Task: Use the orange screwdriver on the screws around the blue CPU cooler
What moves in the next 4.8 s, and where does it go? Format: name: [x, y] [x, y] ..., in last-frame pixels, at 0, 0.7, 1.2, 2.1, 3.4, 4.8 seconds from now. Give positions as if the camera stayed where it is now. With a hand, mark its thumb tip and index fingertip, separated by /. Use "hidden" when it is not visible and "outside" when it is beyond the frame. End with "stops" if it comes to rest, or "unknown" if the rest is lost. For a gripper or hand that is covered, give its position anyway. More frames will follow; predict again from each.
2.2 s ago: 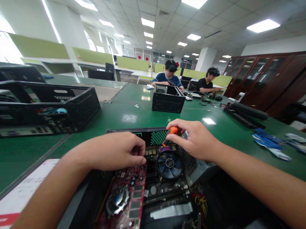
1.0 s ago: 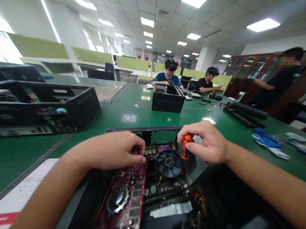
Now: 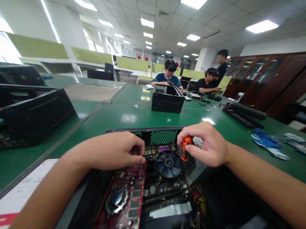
orange and black screwdriver: [186, 149] [173, 153] [172, 156] [169, 135] [190, 149] [179, 153]
right hand: [188, 149]/[181, 151] [171, 152]/[165, 146] [169, 156]/[161, 152] [170, 135]/[163, 128] [189, 146]/[192, 148] [179, 147]/[175, 145]

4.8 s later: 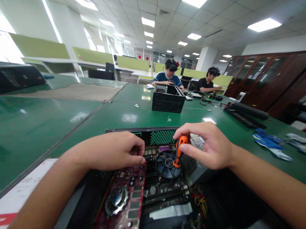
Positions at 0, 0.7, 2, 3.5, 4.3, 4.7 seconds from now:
orange and black screwdriver: [179, 153] [171, 155] [167, 135] [188, 149] stops
right hand: [179, 147]/[175, 145] [171, 152]/[165, 150] [170, 133]/[160, 128] [187, 145]/[178, 147] [188, 147]/[179, 150] [186, 148]/[181, 151]

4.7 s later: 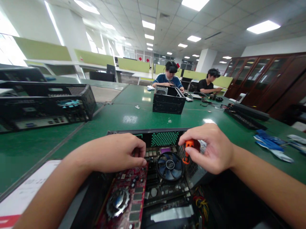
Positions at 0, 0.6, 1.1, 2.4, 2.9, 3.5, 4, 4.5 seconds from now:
orange and black screwdriver: [188, 153] [177, 152] [168, 156] [172, 136] [163, 137] stops
right hand: [187, 150]/[181, 153] [175, 150]/[166, 143] [165, 156]/[158, 148] [176, 132]/[166, 126] [163, 134]/[153, 132] stops

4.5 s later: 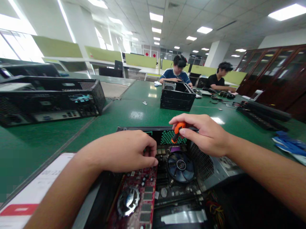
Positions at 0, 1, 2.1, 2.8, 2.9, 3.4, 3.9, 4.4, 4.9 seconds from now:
orange and black screwdriver: [176, 135] [176, 134] [208, 146] [205, 152] [205, 152] [203, 152] [187, 155] [185, 158] [187, 156]
left hand: [148, 163]/[147, 166] [149, 163]/[147, 166] [154, 160]/[147, 161] stops
right hand: [179, 132]/[167, 128] [176, 130]/[165, 126] [206, 148]/[207, 146] [204, 157]/[202, 158] [205, 156]/[203, 157] [193, 150]/[191, 147] [182, 152]/[180, 148] [179, 158]/[176, 152] [176, 158]/[178, 149]

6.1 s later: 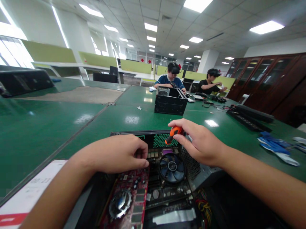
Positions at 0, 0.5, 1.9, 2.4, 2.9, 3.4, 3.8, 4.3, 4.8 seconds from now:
orange and black screwdriver: [172, 137] [171, 138] [190, 155] [190, 155] [192, 154] [192, 153] [187, 151] [172, 158] [171, 159]
right hand: [175, 136]/[166, 128] [171, 137]/[164, 130] [186, 153]/[189, 155] [186, 153]/[190, 154] [189, 153]/[192, 154] [189, 153]/[190, 153] [180, 152]/[183, 149] [166, 158]/[167, 154] [164, 159]/[164, 156]

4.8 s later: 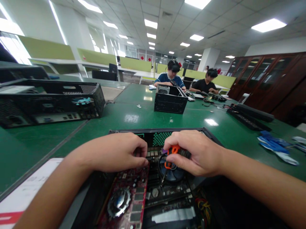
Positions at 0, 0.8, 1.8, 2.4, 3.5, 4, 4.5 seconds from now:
orange and black screwdriver: [171, 158] [169, 154] [169, 137] [186, 142] [189, 152] [188, 153] [175, 148]
right hand: [164, 158]/[163, 154] [169, 151]/[162, 142] [168, 135]/[163, 128] [183, 135]/[181, 137] [184, 147]/[186, 152] [178, 150]/[185, 153] [174, 148]/[168, 140]

